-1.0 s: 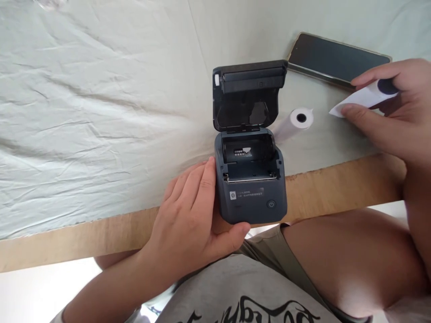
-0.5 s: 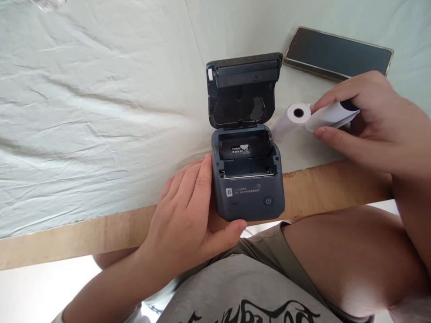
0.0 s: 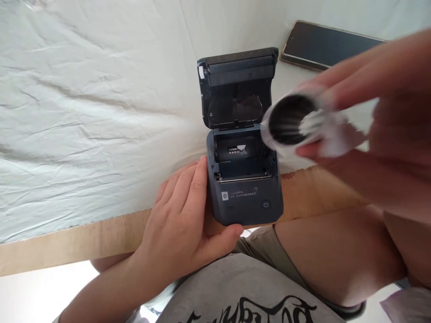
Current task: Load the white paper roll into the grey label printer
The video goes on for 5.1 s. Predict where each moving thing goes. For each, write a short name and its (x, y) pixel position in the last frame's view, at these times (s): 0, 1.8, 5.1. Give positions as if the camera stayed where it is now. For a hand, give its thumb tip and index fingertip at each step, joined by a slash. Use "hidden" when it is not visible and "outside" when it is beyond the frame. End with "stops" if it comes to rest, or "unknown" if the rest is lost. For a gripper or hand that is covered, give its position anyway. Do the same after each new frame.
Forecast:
left hand: (238, 223)/(215, 154) (231, 223)/(241, 196) (231, 216)/(207, 153)
right hand: (318, 134)/(299, 123) (340, 150)/(361, 162) (242, 161)/(309, 168)

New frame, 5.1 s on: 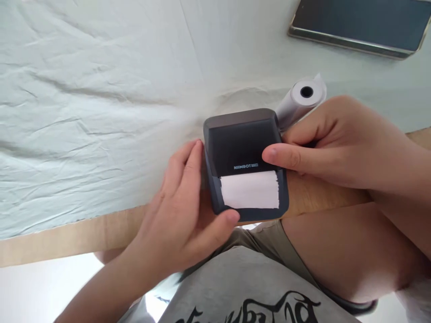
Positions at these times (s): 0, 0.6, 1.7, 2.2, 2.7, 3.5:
white paper roll with wide core: hidden hidden (248, 158) (309, 125) (408, 73) (363, 75)
left hand: (231, 213)/(206, 146) (247, 215)/(216, 139) (249, 218)/(217, 143) (251, 222)/(215, 153) (248, 211)/(216, 146) (249, 215)/(213, 140)

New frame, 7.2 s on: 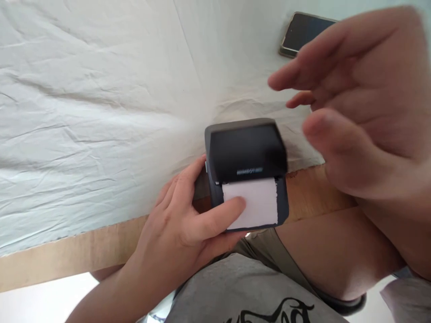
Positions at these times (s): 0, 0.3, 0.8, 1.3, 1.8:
left hand: (236, 221)/(238, 201) (239, 219)/(232, 181) (234, 217)/(232, 170) (231, 212)/(232, 170) (232, 209)/(232, 164)
right hand: (294, 110)/(277, 76) (253, 160)/(240, 129) (240, 166)/(230, 132) (251, 166)/(231, 127) (255, 164)/(230, 128)

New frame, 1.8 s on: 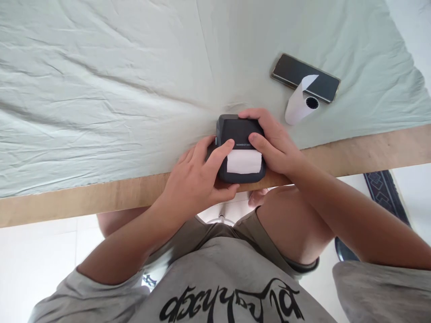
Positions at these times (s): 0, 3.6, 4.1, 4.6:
left hand: (227, 179)/(231, 142) (239, 179)/(220, 138) (237, 178)/(219, 140) (235, 180)/(220, 138)

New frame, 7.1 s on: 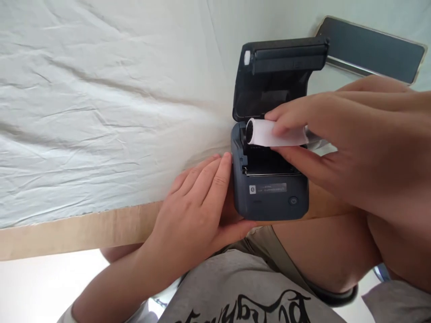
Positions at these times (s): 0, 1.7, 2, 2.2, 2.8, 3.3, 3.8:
grey label printer: (271, 166) (270, 168) (269, 168) (269, 167) (265, 166) (259, 155) (257, 158)
left hand: (260, 221)/(239, 152) (244, 207)/(251, 165) (236, 202)/(251, 167) (239, 202)/(251, 169) (266, 218)/(237, 148) (256, 208)/(236, 142) (263, 210)/(229, 140)
right hand: (280, 163)/(285, 142) (322, 168)/(289, 156) (349, 197)/(292, 153) (355, 207)/(295, 160) (292, 199)/(289, 146) (268, 204)/(272, 125) (269, 205)/(265, 137)

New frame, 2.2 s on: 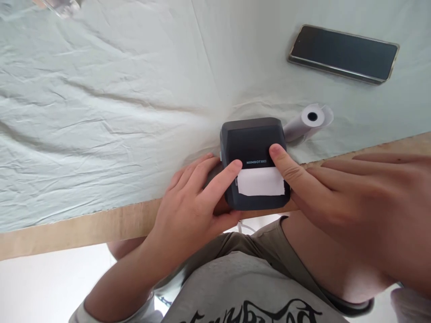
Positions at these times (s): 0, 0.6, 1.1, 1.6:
grey label printer: (255, 163) (254, 163) (246, 153) (244, 156)
left hand: (232, 197)/(239, 165) (255, 210)/(227, 148) (246, 201)/(224, 142) (251, 202)/(218, 141)
right hand: (334, 195)/(271, 155) (281, 193)/(276, 144) (256, 197)/(257, 126) (257, 197)/(252, 137)

